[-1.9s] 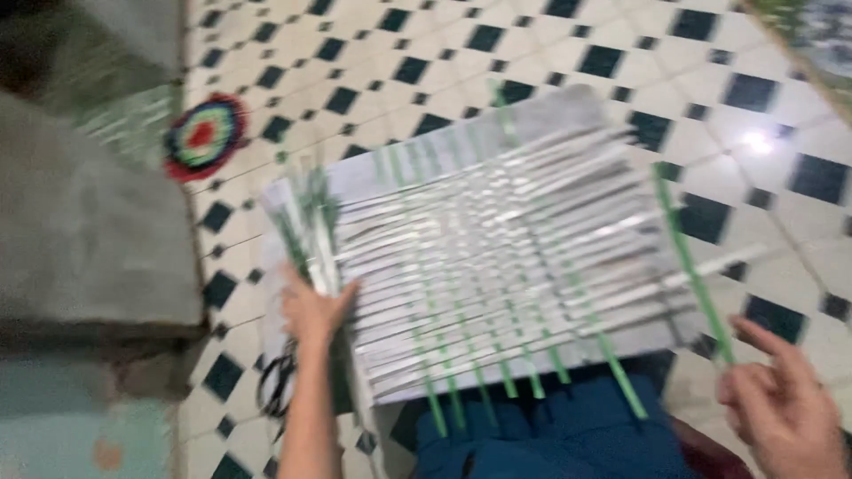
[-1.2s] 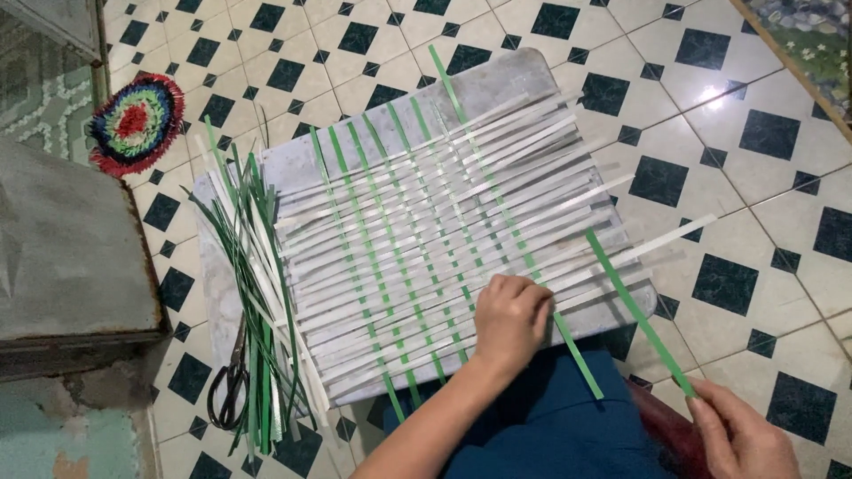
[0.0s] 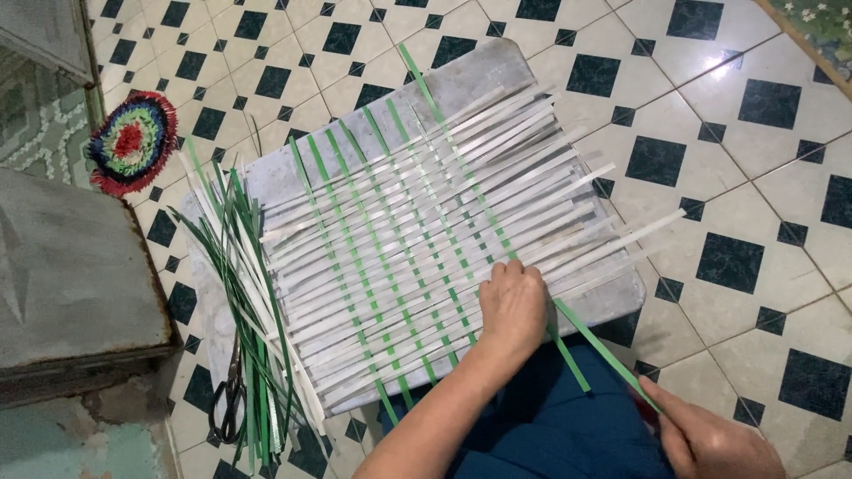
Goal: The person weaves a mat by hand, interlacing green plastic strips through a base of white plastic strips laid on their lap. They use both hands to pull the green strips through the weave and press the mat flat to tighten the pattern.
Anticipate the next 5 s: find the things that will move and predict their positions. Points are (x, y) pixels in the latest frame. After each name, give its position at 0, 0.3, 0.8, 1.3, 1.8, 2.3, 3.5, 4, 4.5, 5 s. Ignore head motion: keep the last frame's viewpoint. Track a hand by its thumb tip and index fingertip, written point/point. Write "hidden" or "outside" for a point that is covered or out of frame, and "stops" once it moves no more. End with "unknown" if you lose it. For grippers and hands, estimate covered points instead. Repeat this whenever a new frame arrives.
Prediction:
green plastic strip: (615, 362) (618, 356) (619, 351) (617, 344) (616, 342) (617, 339) (631, 313) (644, 328) (636, 326) (633, 325)
left hand: (519, 299)/(528, 291) (524, 303)/(532, 295) (525, 302)/(536, 284) (541, 305)/(529, 291) (536, 312)/(513, 279) (525, 313)/(531, 292) (520, 292)/(532, 290) (526, 286)/(527, 274) stops
right hand: (661, 428)/(638, 386) (670, 422)/(651, 371) (663, 404)/(649, 368) (652, 388)/(642, 360) (658, 385)/(647, 365) (647, 366)/(642, 359) (662, 337)/(643, 314) (658, 348)/(647, 327) (648, 339)/(641, 335) (637, 333)/(633, 324)

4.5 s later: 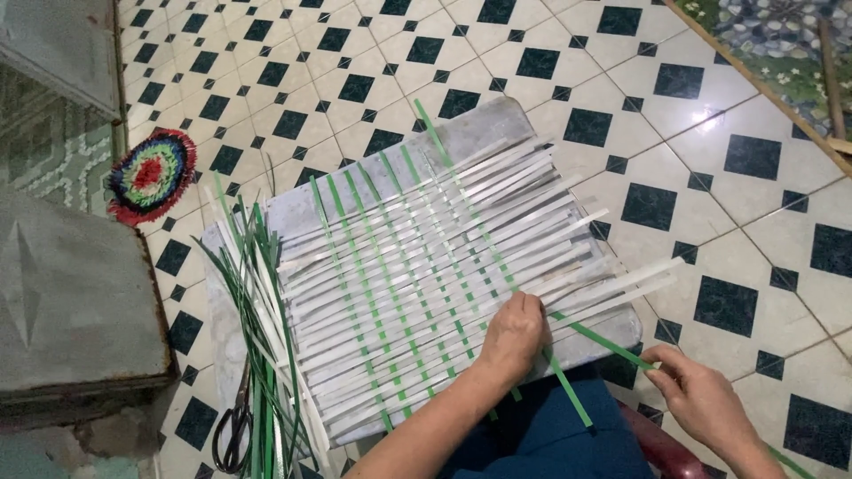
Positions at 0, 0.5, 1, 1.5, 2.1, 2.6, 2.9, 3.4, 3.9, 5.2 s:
left hand: (532, 315)/(536, 310) (532, 313)/(534, 307) (531, 319)/(531, 324) (528, 320)/(532, 320) (534, 322)/(532, 307) (542, 304)/(537, 303) (538, 305)/(537, 304) (536, 305)/(536, 307) (521, 302)/(532, 300) (545, 295)/(542, 288)
right hand: (651, 373)/(644, 369) (641, 368)/(636, 359) (655, 371)/(651, 357) (660, 375)/(656, 353) (660, 372)/(652, 358) (650, 375)/(642, 360) (642, 364)/(636, 357) (639, 363)/(632, 351) (648, 367)/(644, 353) (637, 365)/(633, 359)

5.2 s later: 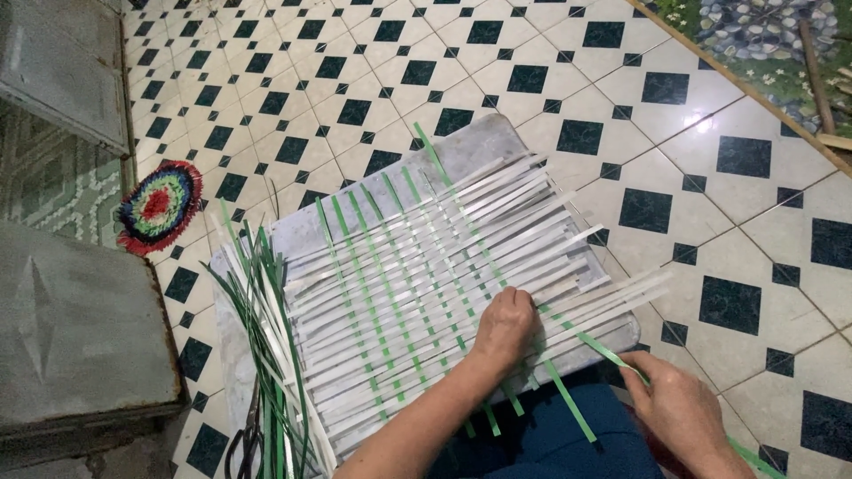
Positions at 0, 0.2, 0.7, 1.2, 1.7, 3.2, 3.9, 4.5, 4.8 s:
left hand: (529, 308)/(527, 301) (524, 301)/(526, 302) (516, 304)/(517, 308) (516, 303)/(514, 296) (511, 297)/(511, 297) (506, 288)/(505, 285) (513, 293)/(510, 288) (506, 286)/(509, 280) (506, 281)/(505, 280)
right hand: (622, 372)/(619, 366) (617, 373)/(614, 368) (610, 370)/(613, 362) (628, 379)/(623, 366) (634, 384)/(628, 368) (628, 382)/(619, 369) stops

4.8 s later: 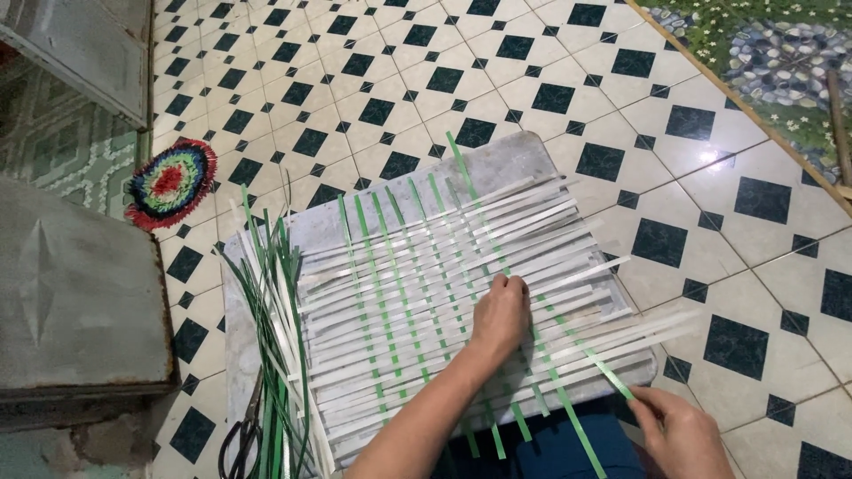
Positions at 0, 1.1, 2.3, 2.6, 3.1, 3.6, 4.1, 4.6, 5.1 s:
green plastic strip: (622, 387) (614, 386) (619, 392) (621, 389) (618, 384) (598, 379) (570, 379) (567, 380) (589, 400)
left hand: (522, 294)/(521, 293) (526, 294)/(524, 297) (529, 301)/(529, 294) (508, 293)/(515, 280) (502, 302)/(506, 276) (494, 305)/(498, 279) (487, 309)/(490, 282) stops
right hand: (631, 406)/(628, 391) (633, 420)/(626, 404) (638, 426)/(633, 410) (635, 416)/(631, 402) (628, 403)/(633, 408) (602, 396)/(605, 398) (570, 391)/(576, 398) (568, 392)/(574, 396) (596, 419)/(598, 424)

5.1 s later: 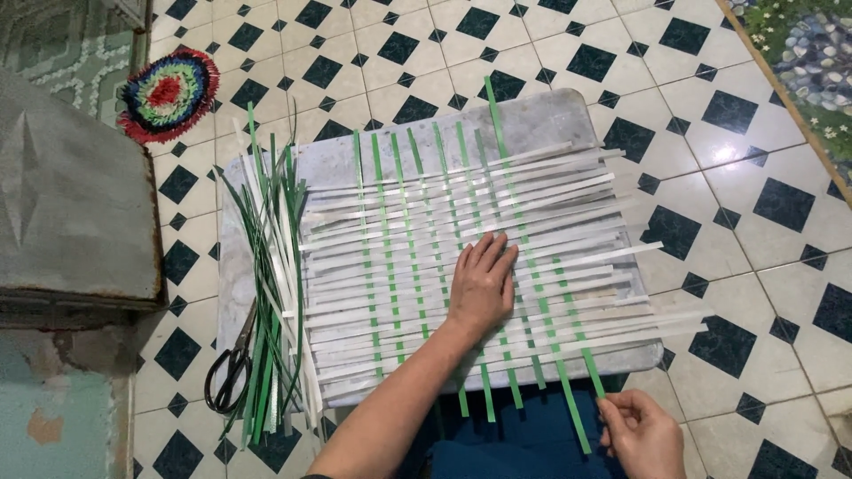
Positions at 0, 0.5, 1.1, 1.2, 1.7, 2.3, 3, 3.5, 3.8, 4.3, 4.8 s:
green plastic strip: (596, 382) (599, 385) (594, 376) (594, 375) (595, 372) (595, 374) (603, 389) (609, 394) (611, 394) (615, 393) (620, 400)
left hand: (509, 273)/(517, 247) (527, 274)/(515, 244) (547, 282)/(506, 230) (549, 282)/(507, 230) (558, 283)/(505, 225) (560, 293)/(559, 279) (562, 301)/(567, 288) (565, 305)/(569, 295) (564, 303)/(570, 291) (568, 308)/(577, 293) (561, 325)/(584, 298)
right hand: (602, 401)/(601, 406) (598, 391)/(597, 364) (585, 354)/(590, 355) (585, 354)/(590, 356) (586, 354)/(596, 352) (557, 364)/(574, 291) (559, 371)/(573, 289) (574, 358)/(582, 297) (575, 359)/(585, 296) (579, 360)/(587, 298) (595, 339)/(594, 292)

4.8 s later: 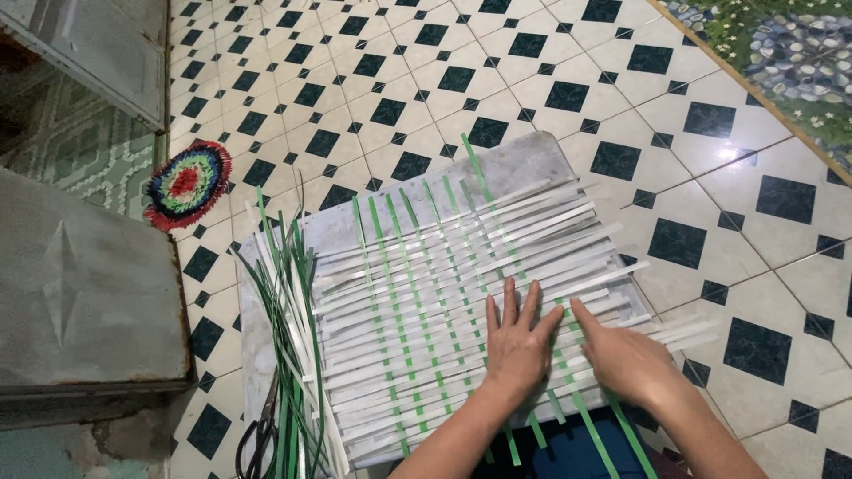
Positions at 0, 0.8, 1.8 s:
right hand: (580, 346)/(573, 302) (582, 342)/(569, 307) (601, 353)/(567, 301)

